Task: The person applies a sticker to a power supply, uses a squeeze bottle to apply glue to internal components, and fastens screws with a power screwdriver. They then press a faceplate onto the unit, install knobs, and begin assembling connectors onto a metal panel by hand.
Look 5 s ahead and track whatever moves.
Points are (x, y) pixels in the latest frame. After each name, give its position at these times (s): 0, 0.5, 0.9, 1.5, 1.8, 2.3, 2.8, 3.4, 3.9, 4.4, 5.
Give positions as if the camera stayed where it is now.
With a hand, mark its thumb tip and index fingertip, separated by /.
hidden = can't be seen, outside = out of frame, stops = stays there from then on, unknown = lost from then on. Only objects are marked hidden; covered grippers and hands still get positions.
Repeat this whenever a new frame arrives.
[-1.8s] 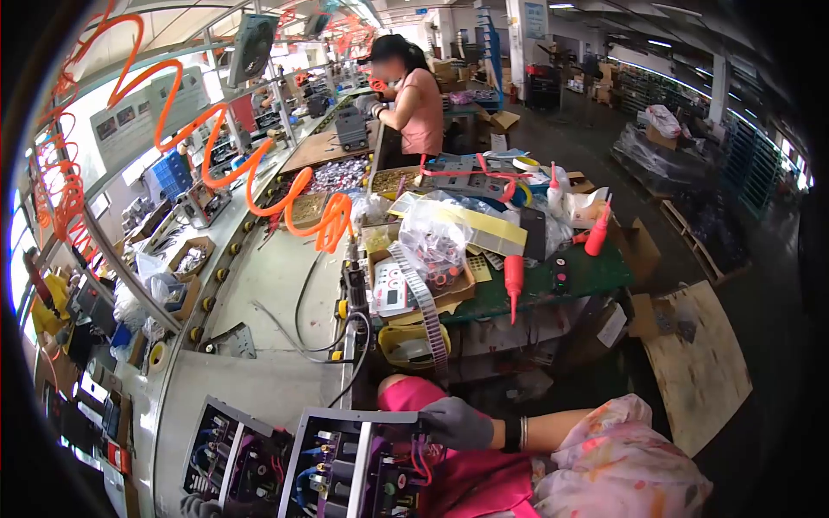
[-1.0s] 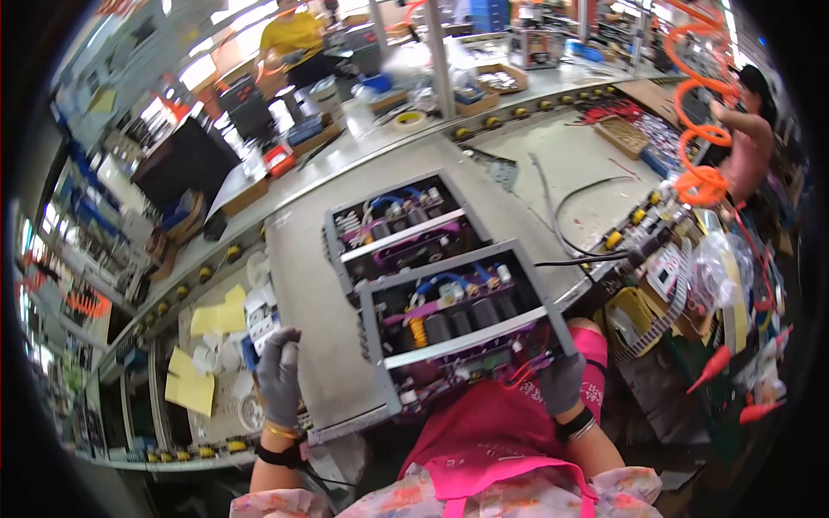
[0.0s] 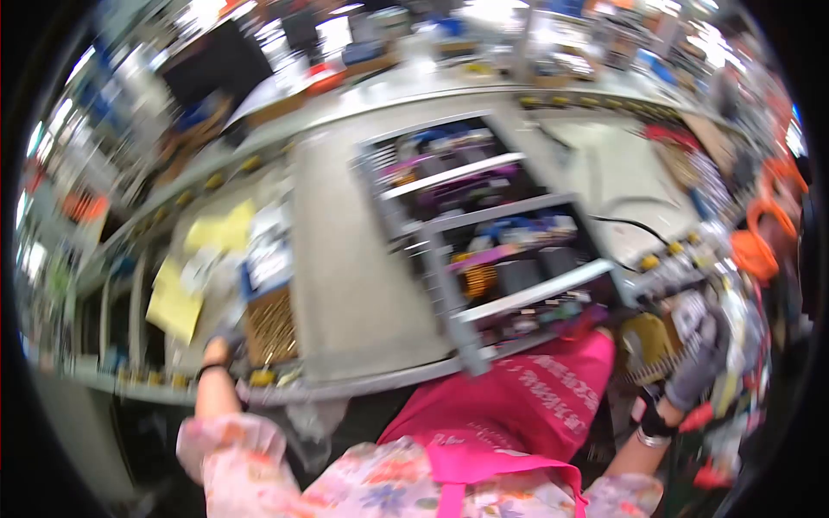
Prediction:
open gray power supply unit: (521, 278) (521, 278) (521, 278) (521, 278) (521, 278) (521, 278) (521, 278) (521, 278) (521, 278) (510, 274) (469, 260)
pneumatic screwdriver: (674, 278) (674, 278) (683, 273) (704, 274) (752, 321) (682, 418) (646, 431) (640, 434) (614, 446) (633, 238) (613, 243)
left hand: (242, 334)/(237, 336) (230, 324)/(225, 329) (225, 327)/(221, 337) (224, 303)/(225, 309) (336, 310)/(350, 303) (440, 343)/(459, 332) (439, 355)/(454, 359) (443, 348)/(460, 371) (404, 355)/(450, 357) (472, 325)/(456, 288) (476, 325)/(459, 300)
right hand: (711, 323)/(711, 309) (700, 284)/(719, 279) (672, 263)/(710, 270) (686, 268)/(710, 266) (757, 308)/(771, 272) (679, 469)/(727, 337) (607, 490)/(649, 363) (565, 473)/(675, 344) (614, 517)/(705, 341) (559, 248)/(605, 103) (505, 259)/(544, 147)

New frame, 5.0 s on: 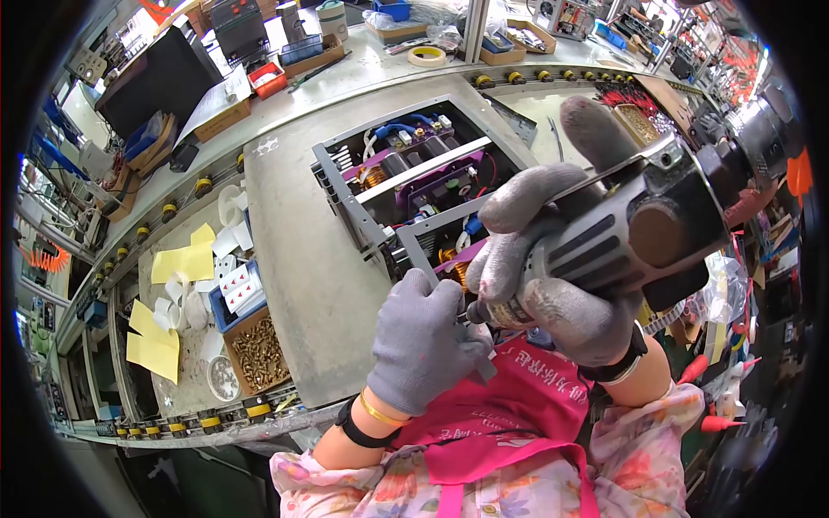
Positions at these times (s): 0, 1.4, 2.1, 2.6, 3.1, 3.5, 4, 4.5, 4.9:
open gray power supply unit: (453, 259) (489, 281) stops
open gray power supply unit: (414, 171) (414, 171) (414, 171) (372, 178) (377, 184) (384, 193) (392, 181) (418, 167) (418, 167)
pneumatic screwdriver: (622, 240) (454, 19) (345, 84) (340, 40) (347, 56) (330, 62) (356, 29) (726, 211) (673, 230)
left hand: (476, 330)/(454, 307) (330, 215)/(357, 224) (310, 203)/(345, 225) (374, 210)/(346, 178) (368, 204)/(351, 185) (367, 205)/(348, 181) (364, 204)/(346, 179) (371, 217)/(351, 183) (369, 222)/(349, 186)
right hand: (528, 283)/(553, 146) (371, 54)/outside (288, 136)/(329, 0) (298, 74)/(310, 19) (301, 109)/(308, 47) (296, 106)/(301, 50) (316, 67)/outside (706, 202)/(727, 168) (656, 227)/(669, 218)

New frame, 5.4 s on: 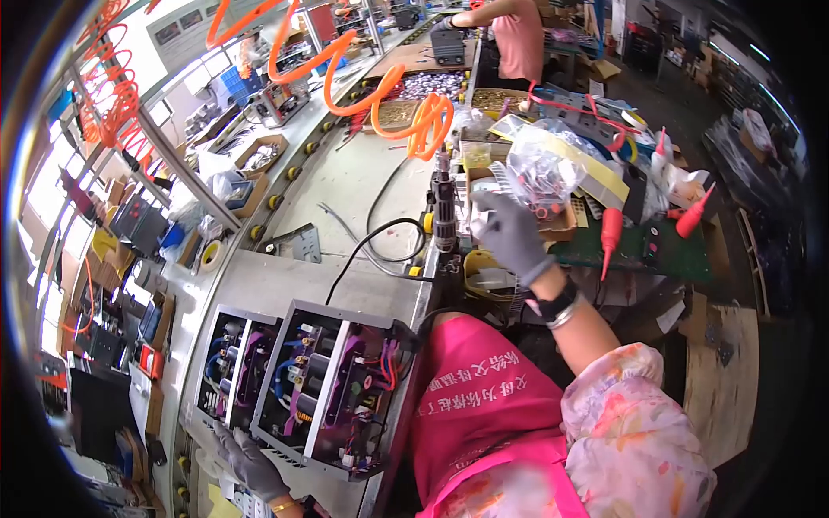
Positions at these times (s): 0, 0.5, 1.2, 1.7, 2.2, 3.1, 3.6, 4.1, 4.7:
open gray power supply unit: (334, 388) (334, 388) (331, 377) (358, 437) stops
red glue squeeze bottle: (610, 233) (608, 238) (307, 252) (139, 379) (167, 395) (151, 362) (228, 323) (231, 325) (206, 389)
left hand: (238, 433)/(215, 423) (255, 444)/(223, 435) (316, 464)/(294, 453) (332, 507)/(321, 514) (240, 469)/(241, 459) (277, 444)/(258, 438) (273, 444)/(253, 432) (272, 445)/(252, 432) (273, 445)/(257, 436)
right hand: (483, 223)/(480, 198) (601, 220)/(611, 204) (396, 216)/(379, 174) (165, 340)/(158, 307) (180, 399)/(164, 376) (186, 338)/(168, 309) (257, 315)/(245, 286) (259, 319)/(246, 290) (236, 386)/(207, 368)

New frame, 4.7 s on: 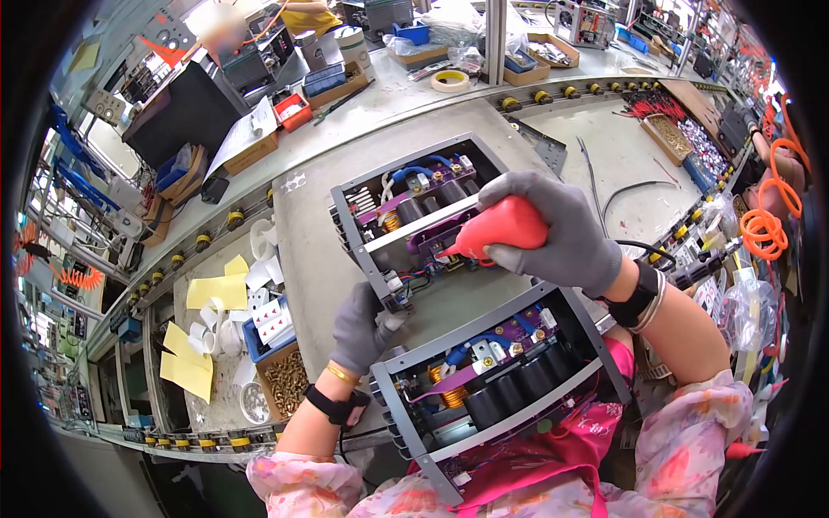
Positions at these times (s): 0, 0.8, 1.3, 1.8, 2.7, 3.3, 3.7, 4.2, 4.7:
open gray power supply unit: (421, 220) (427, 220) (416, 215) (419, 215) (377, 211) (373, 202) (388, 190) (393, 184) (385, 175)
red glue squeeze bottle: (499, 229) (498, 251) (452, 247) (453, 254) (442, 172) (438, 175) (452, 174) (463, 181) (539, 210)
left hand: (409, 315)/(387, 284) (407, 317)/(385, 285) (409, 317)/(386, 284) (408, 315)/(385, 284) (342, 209)/(362, 237) (344, 205)/(358, 228) (343, 201)/(355, 225) (341, 194)/(358, 218) (319, 256)/(338, 274)
right hand: (497, 247)/(492, 197) (495, 265)/(486, 222) (450, 268)/(436, 206) (450, 277)/(433, 217) (429, 194)/(433, 142) (429, 196)/(432, 143) (441, 200)/(446, 139) (461, 201)/(465, 140) (540, 225)/(542, 186)

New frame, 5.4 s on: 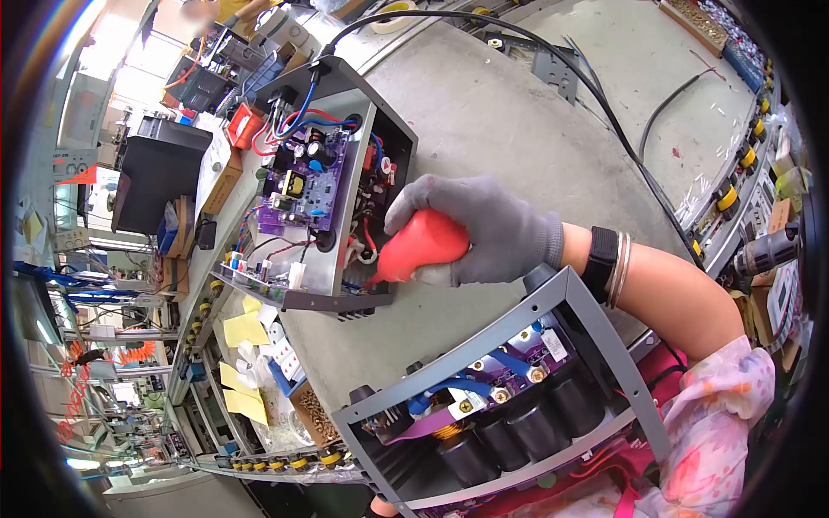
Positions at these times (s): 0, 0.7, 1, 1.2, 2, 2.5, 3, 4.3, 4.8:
open gray power supply unit: (499, 408) (511, 380) (513, 367) (515, 360) (499, 369) (479, 356) (477, 356) (508, 365) (504, 385)
red glue squeeze bottle: (421, 246) (764, 423) outside outside outside (694, 481) (686, 493) outside outside
left hand: (397, 440)/(392, 433) (402, 454)/(399, 439) (405, 454)/(404, 444) (406, 452)/(405, 443) (407, 452)/(404, 441) (408, 439)/(407, 429) (415, 441)/(409, 432) (413, 447)/(406, 440) (431, 496)/(415, 460)

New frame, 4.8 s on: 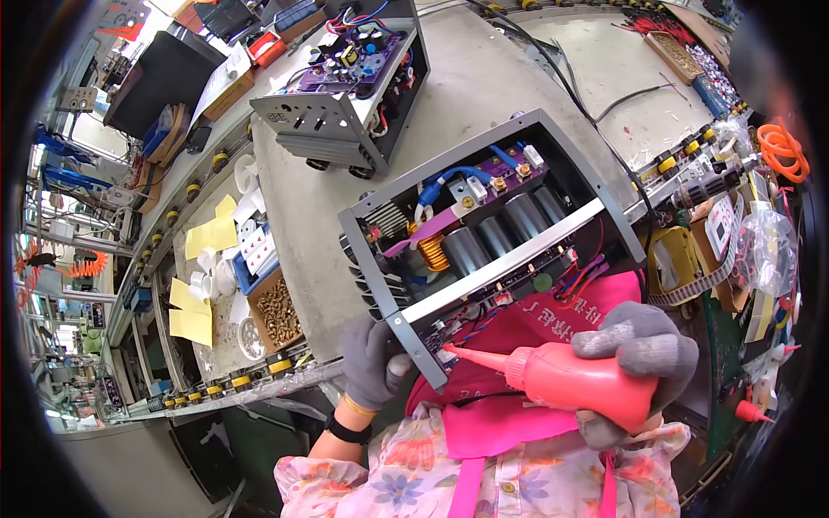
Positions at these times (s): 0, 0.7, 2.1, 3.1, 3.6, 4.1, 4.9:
open gray power supply unit: (486, 246) (487, 234) (483, 204) (444, 148) (441, 147) (436, 146) (447, 151)
red glue squeeze bottle: (576, 381) (600, 393) (573, 326) (623, 311) (513, 300) (570, 304) (730, 325)
left hand: (415, 357)/(394, 324) (456, 373)/(424, 319) (410, 325)/(369, 260) (325, 218)/(375, 215) (330, 222)/(367, 214) (321, 234)/(356, 219) (307, 235)/(355, 240)
right hand: (568, 422)/(617, 360) (571, 426)/(653, 413) (581, 369)/(625, 295) (608, 340)/(668, 305) (519, 320)/(552, 285) (568, 325)/(616, 281) (739, 328)/(749, 319)

